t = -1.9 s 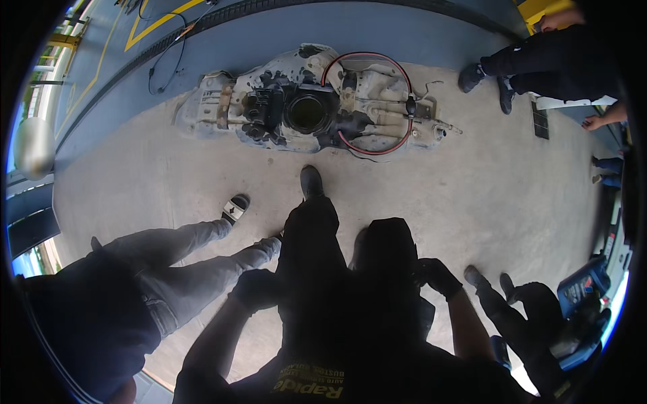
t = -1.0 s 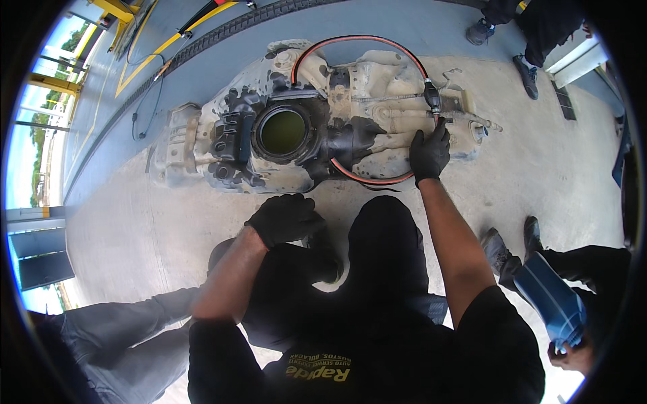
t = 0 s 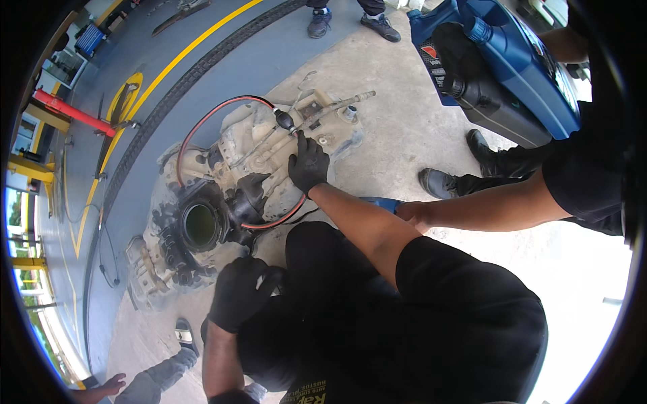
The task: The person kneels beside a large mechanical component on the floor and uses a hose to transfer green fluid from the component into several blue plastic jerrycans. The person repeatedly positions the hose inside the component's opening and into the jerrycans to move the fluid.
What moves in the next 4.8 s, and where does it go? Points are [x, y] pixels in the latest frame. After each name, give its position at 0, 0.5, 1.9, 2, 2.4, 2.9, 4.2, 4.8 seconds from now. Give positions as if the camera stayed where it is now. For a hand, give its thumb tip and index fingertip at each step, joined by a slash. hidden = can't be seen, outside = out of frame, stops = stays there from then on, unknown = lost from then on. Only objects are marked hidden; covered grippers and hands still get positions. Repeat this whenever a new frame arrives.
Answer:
black and red siphon hose with primer bulb: [284, 119] [284, 119] [284, 119] [284, 119] [284, 119] [284, 119] [286, 118] [312, 107]
left hand: [276, 276]/[270, 272] [252, 252]/[247, 237] [370, 208]/[369, 201] [369, 205]/[371, 195] [365, 197]/[356, 190] [361, 245]/[362, 235] [258, 240]/[250, 229] [243, 257]/[230, 241]
right hand: [293, 157]/[303, 131] [386, 177]/[384, 160] [387, 236]/[387, 201] [383, 234]/[383, 199] [383, 234]/[382, 200] [361, 258]/[353, 231] [280, 124]/[289, 103] [306, 101]/[301, 102]

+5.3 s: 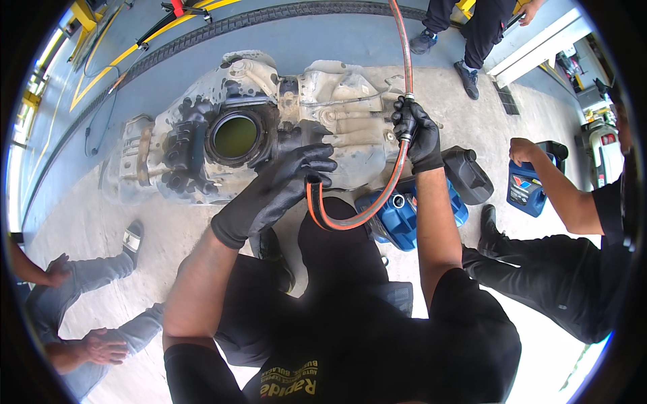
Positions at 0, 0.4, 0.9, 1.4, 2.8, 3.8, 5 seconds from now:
black and red siphon hose with primer bulb: [407, 117] [416, 124] [458, 93] [411, 108] [301, 149] [302, 156] [297, 156]
left hand: [307, 178]/[328, 149] [240, 140]/[263, 139] [216, 90]/[194, 67] [220, 127]/[214, 126] [322, 159]/[324, 139] [325, 165]/[322, 150] [318, 167]/[321, 143]
right hand: [416, 106]/[402, 98] [424, 114]/[418, 104] [437, 96]/[445, 66] [453, 139]/[442, 112] [399, 184]/[410, 186] [390, 191]/[400, 196] [383, 196]/[392, 195]

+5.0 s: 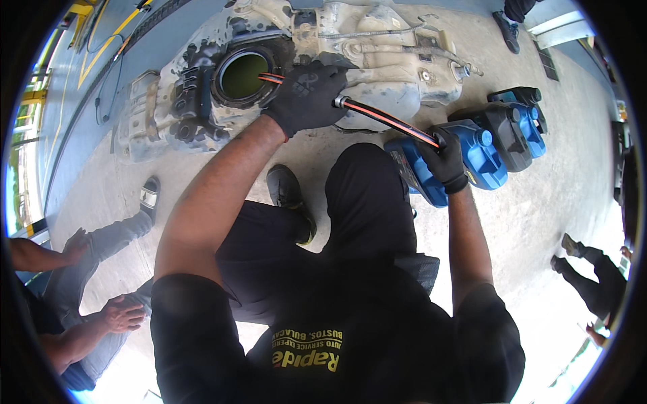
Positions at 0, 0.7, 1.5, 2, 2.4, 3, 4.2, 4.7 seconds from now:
left hand: [341, 105]/[345, 78] [343, 96]/[347, 68] [342, 96]/[333, 77] [343, 96]/[354, 65] [336, 96]/[349, 65] [336, 95]/[341, 68] [337, 98]/[330, 82] [343, 96]/[349, 69]
right hand: [416, 143]/[427, 144] [424, 130]/[432, 136] [424, 134]/[434, 137] [427, 133]/[438, 135] [425, 130]/[436, 136] [422, 131]/[431, 137] [425, 137]/[437, 142] [433, 134]/[438, 139]

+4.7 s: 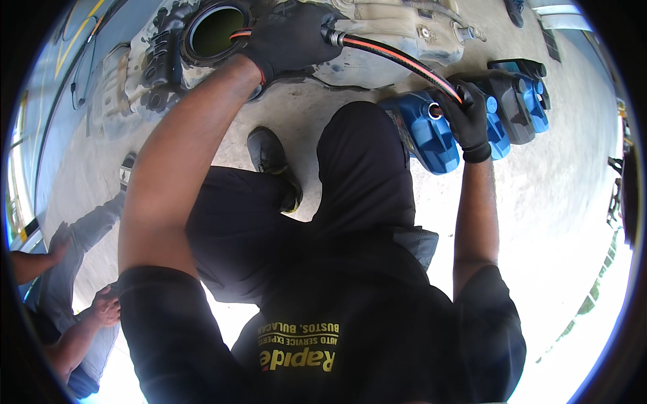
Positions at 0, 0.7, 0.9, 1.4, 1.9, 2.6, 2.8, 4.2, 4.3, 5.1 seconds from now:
black and red siphon hose with primer bulb: [303, 35] [296, 36] [302, 36] [309, 39] [309, 39] [297, 37] [290, 34] [287, 35] [287, 35] [289, 61]
left hand: [330, 46]/[338, 17] [334, 51]/[342, 13] [335, 49]/[345, 11] [334, 57]/[329, 26] [337, 52]/[342, 19] [332, 46]/[342, 14] [329, 41]/[342, 14] [329, 43]/[341, 13] [329, 43]/[341, 12] [337, 63]/[317, 54]
right hand: [435, 93]/[441, 99] [427, 95]/[439, 101] [428, 97]/[440, 103] [431, 95]/[441, 102] [430, 100]/[435, 104] [436, 92]/[442, 101] [443, 86]/[447, 95] [440, 86]/[449, 97] [441, 87]/[449, 98] [413, 109]/[422, 107]

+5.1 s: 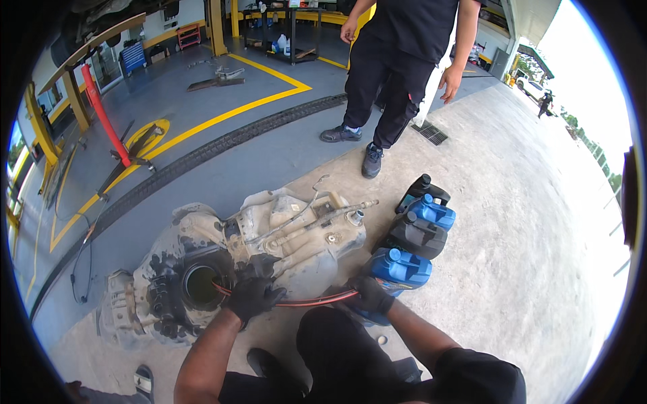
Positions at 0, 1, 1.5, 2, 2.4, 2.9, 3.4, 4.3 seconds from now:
right hand: [344, 298]/[351, 292] [336, 305]/[338, 297] [333, 305]/[336, 300] [338, 304]/[335, 298] [340, 305]/[342, 298] [342, 300]/[347, 297] [340, 301]/[344, 298] [340, 301]/[351, 296]

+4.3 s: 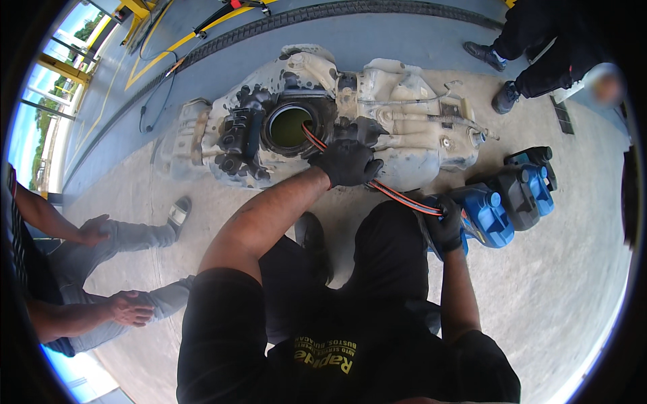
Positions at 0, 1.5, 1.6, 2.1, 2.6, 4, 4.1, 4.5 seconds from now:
black and red siphon hose with primer bulb: [351, 168] [354, 167] [352, 164] [354, 153] [360, 157] [349, 152] [347, 152] [357, 158]
left hand: [380, 166]/[362, 165] [382, 171]/[368, 158] [380, 165]/[370, 149] [357, 163]/[362, 145] [359, 174]/[368, 142] [366, 164]/[381, 134] [366, 165]/[380, 135] [370, 172]/[377, 150]
right hand: [425, 209]/[437, 211] [425, 211]/[437, 212] [426, 210]/[435, 210] [437, 198]/[447, 205] [443, 201]/[453, 207] [453, 197]/[463, 199] [451, 197]/[461, 200] [439, 204]/[446, 208]

